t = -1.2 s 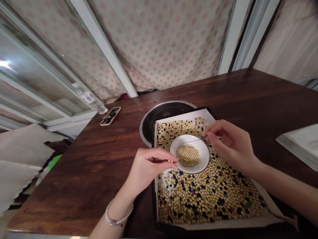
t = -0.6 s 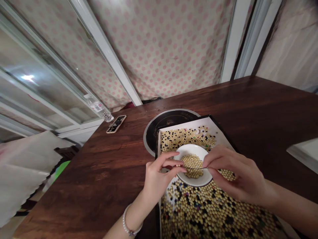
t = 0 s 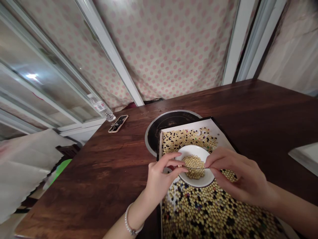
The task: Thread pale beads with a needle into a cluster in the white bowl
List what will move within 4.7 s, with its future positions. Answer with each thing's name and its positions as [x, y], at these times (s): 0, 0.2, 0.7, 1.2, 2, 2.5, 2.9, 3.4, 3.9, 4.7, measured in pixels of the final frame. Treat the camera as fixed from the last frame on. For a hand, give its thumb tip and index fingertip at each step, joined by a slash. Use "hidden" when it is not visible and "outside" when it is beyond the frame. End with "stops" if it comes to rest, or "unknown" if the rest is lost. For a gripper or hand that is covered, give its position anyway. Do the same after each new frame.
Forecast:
thin metal needle: [197, 168] [196, 168] [193, 169] [191, 169] [191, 153] [186, 156] [185, 156] [187, 158] [187, 159] [189, 161]
small pale bead: [179, 166] [179, 166] [177, 164] [180, 168] [177, 156] [172, 152] [173, 152] [175, 155] hidden hidden
left hand: [186, 169]/[183, 157] [186, 170]/[183, 157] [183, 166]/[182, 158] [187, 172]/[189, 165] [177, 158]/[172, 151] [172, 156]/[166, 148] [173, 156]/[167, 148] [175, 159]/[170, 151] [176, 163]/[175, 155] [179, 168]/[173, 149]
right hand: [214, 172]/[211, 175] [213, 172]/[211, 175] [207, 175]/[206, 181] [199, 170]/[200, 174] [202, 159]/[202, 165] [202, 164]/[204, 171] [202, 165]/[204, 172] [202, 166]/[205, 173] [201, 167]/[204, 173] [200, 168]/[201, 175]

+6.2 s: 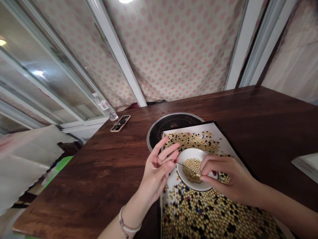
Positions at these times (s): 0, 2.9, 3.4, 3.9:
thin metal needle: [189, 169] [198, 154] [198, 154] hidden
right hand: [203, 177]/[204, 183] [207, 161]/[209, 166] stops

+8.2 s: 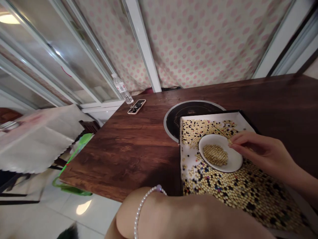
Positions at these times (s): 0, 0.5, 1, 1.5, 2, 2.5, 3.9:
thin metal needle: [224, 138] [223, 138] [221, 140] [219, 142] [217, 143] [226, 142] [225, 148]
right hand: [235, 150]/[235, 150] [233, 149]/[232, 151] [233, 147]/[231, 153] [226, 147]/[224, 151] [226, 151]/[224, 154] [233, 143]/[232, 147] [231, 149]/[233, 155]

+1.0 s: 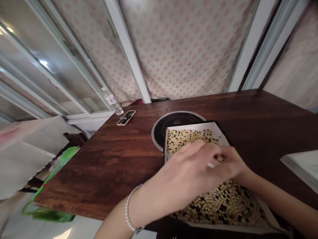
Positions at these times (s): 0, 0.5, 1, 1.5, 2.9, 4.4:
thin metal needle: [197, 150] [196, 152] [194, 153] [200, 151] [200, 157] hidden
left hand: [227, 172]/[239, 171] [197, 161]/[204, 151] [198, 159]/[201, 157] [197, 158]/[199, 157] [199, 165]/[202, 163] [200, 164]/[203, 152]
right hand: [206, 156]/[205, 161] [201, 156]/[200, 160] [201, 160]/[200, 162] [206, 152]/[206, 156] [204, 158]/[207, 163] [202, 162]/[202, 165]

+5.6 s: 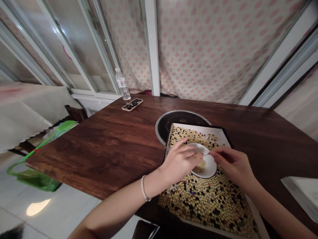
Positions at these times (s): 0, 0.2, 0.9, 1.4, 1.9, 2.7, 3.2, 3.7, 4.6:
thin metal needle: [206, 155] [205, 157] [205, 157] [203, 150] [201, 149] [204, 149] stops
left hand: [202, 160]/[203, 157] [201, 160]/[203, 157] [200, 160]/[203, 157] [195, 154]/[199, 152] [196, 153]/[202, 150] [197, 157]/[206, 154] [196, 154]/[203, 150] [198, 154]/[204, 153] [199, 153]/[207, 154]
right hand: [211, 154]/[210, 157] [209, 157]/[208, 160] [209, 158]/[207, 160] [214, 154]/[216, 161] [215, 158]/[212, 160] [219, 154]/[213, 154] [208, 152]/[207, 150] [209, 149]/[204, 157] [209, 150]/[209, 160]

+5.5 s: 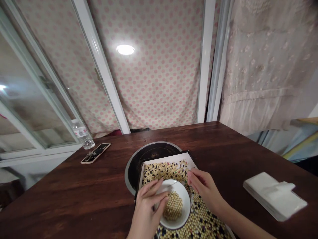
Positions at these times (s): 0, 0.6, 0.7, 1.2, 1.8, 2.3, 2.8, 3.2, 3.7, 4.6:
white bowl of pale beads: [172, 204] [172, 204] [172, 204] [172, 204] [177, 200] [171, 193] [171, 199] [171, 203] [171, 193] outside
thin metal needle: [178, 181] [176, 184] [174, 183] hidden hidden hidden hidden hidden hidden [173, 221]
left hand: [166, 196]/[171, 192] [161, 188]/[166, 182] [162, 189]/[167, 183] [171, 196]/[172, 186] [186, 227]/[174, 180] [180, 211]/[166, 181] unknown
right hand: [188, 173]/[191, 188] [189, 173]/[191, 187] [189, 174]/[190, 187] [191, 171]/[191, 184] [192, 170]/[193, 182] [194, 167]/[193, 178] [193, 168]/[193, 179] [192, 169]/[193, 180] [194, 168]/[193, 179] [184, 197]/[190, 215]

